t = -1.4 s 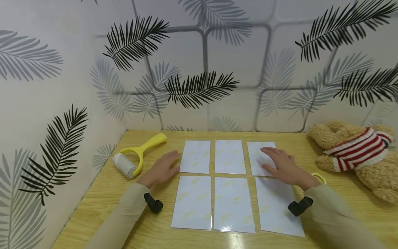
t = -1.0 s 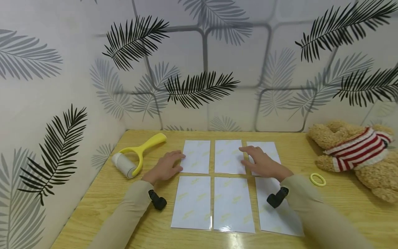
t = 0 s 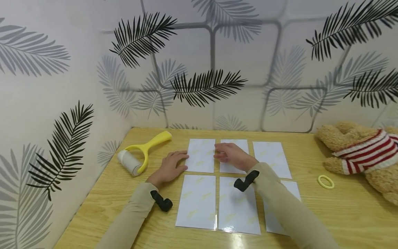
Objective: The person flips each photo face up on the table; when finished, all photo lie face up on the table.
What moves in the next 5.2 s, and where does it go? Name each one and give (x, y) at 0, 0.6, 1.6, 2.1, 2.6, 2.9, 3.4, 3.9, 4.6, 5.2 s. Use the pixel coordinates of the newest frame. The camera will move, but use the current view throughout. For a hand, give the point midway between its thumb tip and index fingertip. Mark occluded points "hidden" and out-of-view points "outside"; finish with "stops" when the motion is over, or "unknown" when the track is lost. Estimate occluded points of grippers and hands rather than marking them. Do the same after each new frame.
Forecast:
photo of a potted plant: (201, 155) (199, 151) (195, 151) (191, 147) (193, 147) (194, 147) (199, 148) (201, 150) (205, 153) (201, 154)
left hand: (190, 158) (190, 158) (185, 147) (185, 142) (188, 138) (192, 140) (200, 145) (203, 148) (200, 158) (197, 159)
right hand: (216, 144) (208, 144) (204, 149) (199, 151) (199, 141) (200, 138) (201, 133) (202, 135) (213, 149) (210, 152)

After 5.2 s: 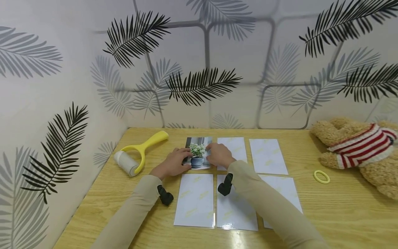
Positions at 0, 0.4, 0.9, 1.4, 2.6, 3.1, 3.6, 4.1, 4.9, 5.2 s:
photo of pink flowers: (233, 152) (233, 152) (233, 152) (233, 152) (232, 153) (231, 151) (231, 146) (229, 145) (231, 145) (232, 147)
left hand: (194, 158) (194, 157) (207, 156) (224, 159) (224, 161) (224, 159) (215, 141) (214, 141) (225, 138) (229, 141)
right hand: (207, 151) (210, 152) (231, 148) (245, 148) (241, 144) (235, 148) (237, 145) (235, 146) (230, 139) (233, 134)

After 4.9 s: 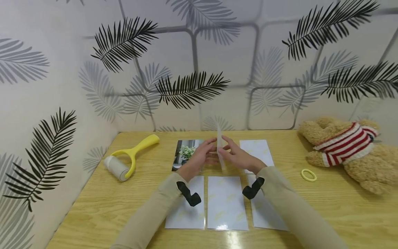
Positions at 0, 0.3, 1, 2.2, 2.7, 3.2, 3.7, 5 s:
photo of pink flowers: (221, 147) (222, 149) (229, 142) (221, 154) stops
left hand: (215, 139) (219, 143) (229, 153) (220, 165) (220, 165) (228, 159) (243, 162) (246, 164)
right hand: (219, 141) (222, 136) (233, 140) (230, 155) (230, 157) (244, 152) (264, 153) (267, 147)

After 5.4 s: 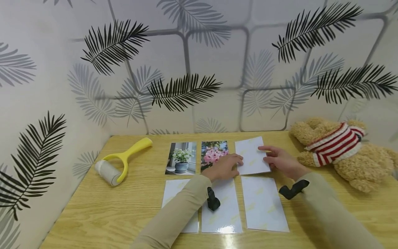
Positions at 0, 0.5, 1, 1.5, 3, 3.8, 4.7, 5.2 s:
photo of orange autumn leaves: (252, 156) (253, 151) (251, 150) (250, 150) (256, 148) (256, 154) (248, 155) (249, 155)
left hand: (239, 165) (236, 153) (234, 150) (237, 148) (254, 161) (248, 167) (243, 168) (241, 165)
right hand: (257, 150) (258, 147) (259, 146) (249, 148) (257, 137) (260, 150) (252, 154) (251, 150)

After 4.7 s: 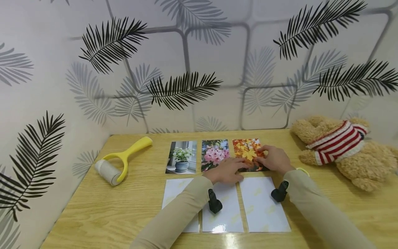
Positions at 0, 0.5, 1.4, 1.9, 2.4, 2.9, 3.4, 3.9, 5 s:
photo of red flowers: (181, 203) (181, 203) (181, 203) (181, 203) (181, 203) (180, 204) (180, 204) (178, 198) (172, 199)
left hand: (244, 167) (242, 164) (180, 185) (173, 200) (173, 204) (173, 204) (171, 199) (165, 181) (164, 178)
right hand: (253, 152) (252, 148) (214, 172) (202, 176) (198, 174) (195, 173) (189, 187) (188, 184) (182, 185)

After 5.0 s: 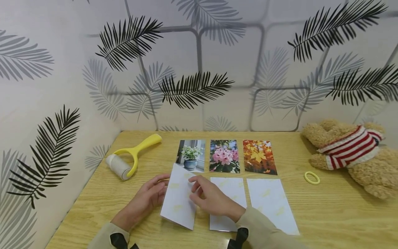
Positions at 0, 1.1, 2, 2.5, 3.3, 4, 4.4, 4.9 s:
photo of red flowers: (180, 196) (182, 195) (192, 198) (189, 200) stops
left hand: (174, 175) (183, 180) (192, 193) (188, 198) (184, 193) (200, 193) (211, 197) (215, 202)
right hand: (191, 183) (187, 173) (200, 181) (202, 188) (205, 184) (230, 185) (233, 182) (235, 183)

